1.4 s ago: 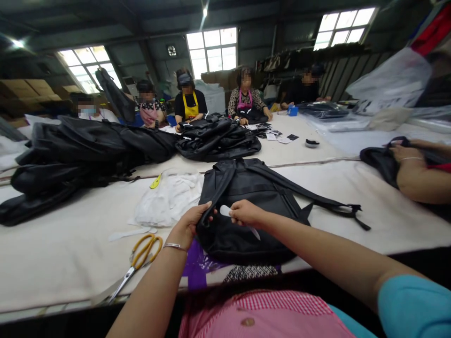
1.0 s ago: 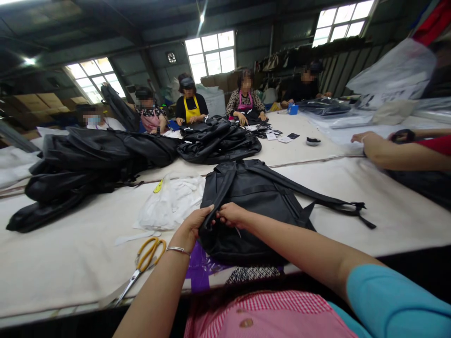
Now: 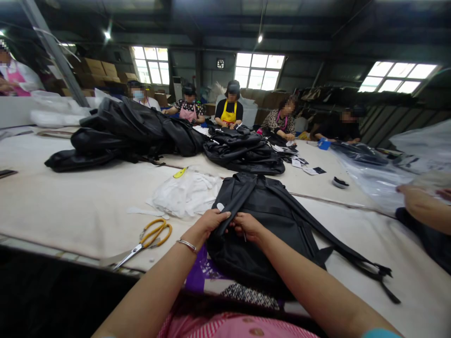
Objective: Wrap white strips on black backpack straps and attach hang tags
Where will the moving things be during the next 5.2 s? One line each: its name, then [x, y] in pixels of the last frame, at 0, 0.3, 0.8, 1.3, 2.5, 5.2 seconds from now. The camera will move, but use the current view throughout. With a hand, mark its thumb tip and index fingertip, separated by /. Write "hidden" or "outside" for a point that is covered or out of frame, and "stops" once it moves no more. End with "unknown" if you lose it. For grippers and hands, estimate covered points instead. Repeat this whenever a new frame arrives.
white strip: [221, 207] [227, 213] [227, 213] [226, 214] [227, 217] [228, 213]
left hand: [232, 214]/[229, 220] [231, 216]/[228, 222] [230, 220]/[229, 223] [230, 220]/[228, 223] [230, 220]/[228, 225] [230, 229]/[230, 220]
right hand: [230, 218]/[232, 221] [242, 220]/[240, 217] [228, 212]/[226, 212] [227, 214]/[224, 211] [223, 211]/[222, 211] [230, 210]/[228, 219]

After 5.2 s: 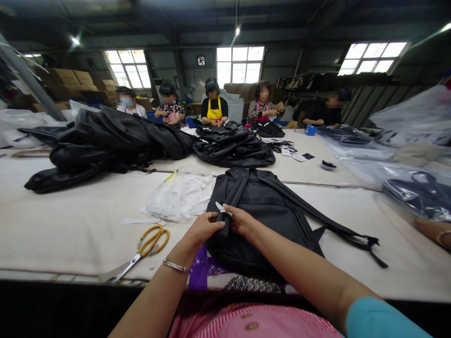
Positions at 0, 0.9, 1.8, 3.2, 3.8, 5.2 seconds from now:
white strip: hidden hidden hidden hidden [171, 182] [151, 221]
left hand: [225, 225]/[224, 217] [219, 226]/[218, 225] [226, 240]/[226, 215] [203, 183]/[203, 184] [172, 186]/[172, 185] [154, 222]/[154, 217]
right hand: [224, 206]/[224, 215] [222, 209]/[224, 211] [254, 232]/[249, 229] [254, 229]/[252, 232] [253, 234]/[252, 233] [256, 231]/[254, 230]

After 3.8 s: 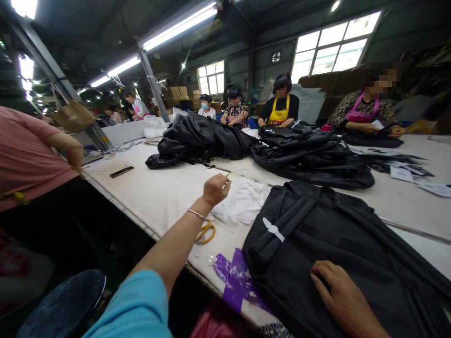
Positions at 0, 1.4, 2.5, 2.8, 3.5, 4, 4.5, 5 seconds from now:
white strip: [227, 181] [206, 214] [291, 297] [290, 302] [290, 304] [290, 304] [295, 301] [296, 295]
left hand: [227, 186]/[227, 184] [207, 215]/[208, 210] [198, 273]/[210, 261] [202, 270]/[213, 263] [206, 257]/[213, 253] [206, 257]/[214, 254] [204, 266]/[214, 260] [262, 297]/[266, 286]
right hand: [313, 278]/[312, 275] [321, 279]/[317, 275] [288, 336]/outside [289, 337]/outside outside [289, 337]/outside [290, 337]/outside [295, 336]/outside

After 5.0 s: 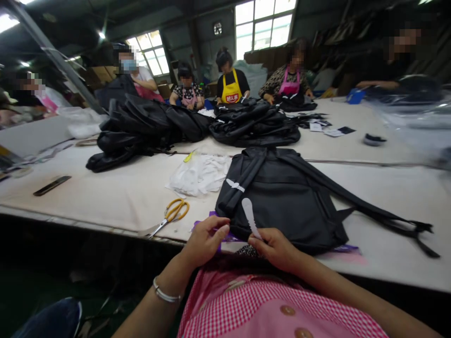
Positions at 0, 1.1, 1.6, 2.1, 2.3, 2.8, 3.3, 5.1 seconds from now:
black backpack: [278, 197] [277, 196] [274, 194] [294, 199] [286, 202] [283, 201] [285, 206] [283, 201]
white strip: [251, 219] [376, 196] outside [368, 165] [372, 173] [335, 160] [339, 155] [322, 171]
left hand: [226, 228]/[230, 222] [291, 217]/[283, 217] [349, 204]/[341, 214] unknown
right hand: [252, 241]/[260, 253] [384, 206]/[378, 204] [425, 193]/[430, 199] [353, 165]/[347, 161] [338, 166]/[331, 165] [314, 158]/[318, 171] [322, 149]/[319, 162] [321, 174]/[320, 175]

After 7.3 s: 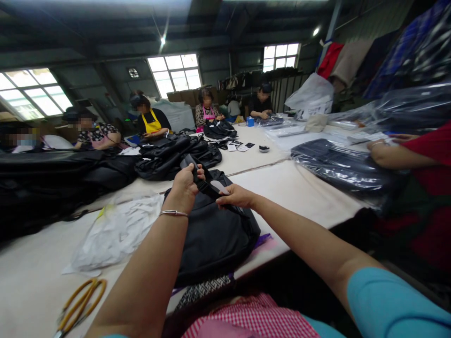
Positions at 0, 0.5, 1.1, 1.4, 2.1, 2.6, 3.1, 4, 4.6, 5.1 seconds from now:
black backpack: [210, 227] [210, 226] [205, 224] [204, 223] [204, 223] stops
white strip: [221, 188] [217, 194] [220, 202] [221, 204] [223, 209] [225, 209] [225, 215] stops
left hand: [195, 164]/[198, 163] [187, 174]/[195, 174] [214, 227]/[214, 225] [216, 227]/[215, 223] [215, 215]/[220, 219] [212, 216]/[217, 221] [210, 216]/[216, 221] stops
right hand: [217, 202]/[220, 206] [220, 200]/[222, 202] [221, 203]/[211, 187] [219, 205]/[207, 205] [222, 208]/[213, 205] [232, 208]/[234, 214] [232, 218]/[231, 220] [228, 214]/[225, 215] [223, 210]/[221, 213] [227, 214]/[225, 219]

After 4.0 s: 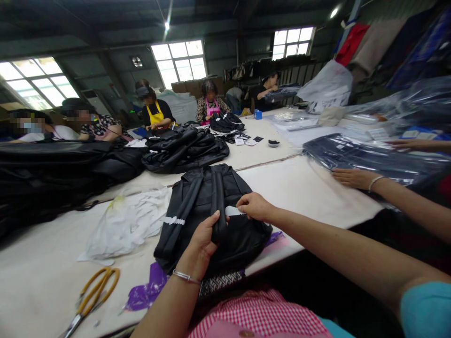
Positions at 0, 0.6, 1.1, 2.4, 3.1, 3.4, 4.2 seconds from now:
black backpack: [214, 220] [213, 221] [213, 221] [206, 222] stops
white strip: [235, 211] [233, 211] [234, 212] [249, 222] [214, 214] [214, 212] [219, 210]
right hand: [240, 211]/[237, 211] [235, 207]/[232, 210] [239, 211]/[236, 215] [232, 215]/[230, 214] [222, 208]/[229, 201] [224, 207]/[229, 200] [232, 209]/[226, 207]

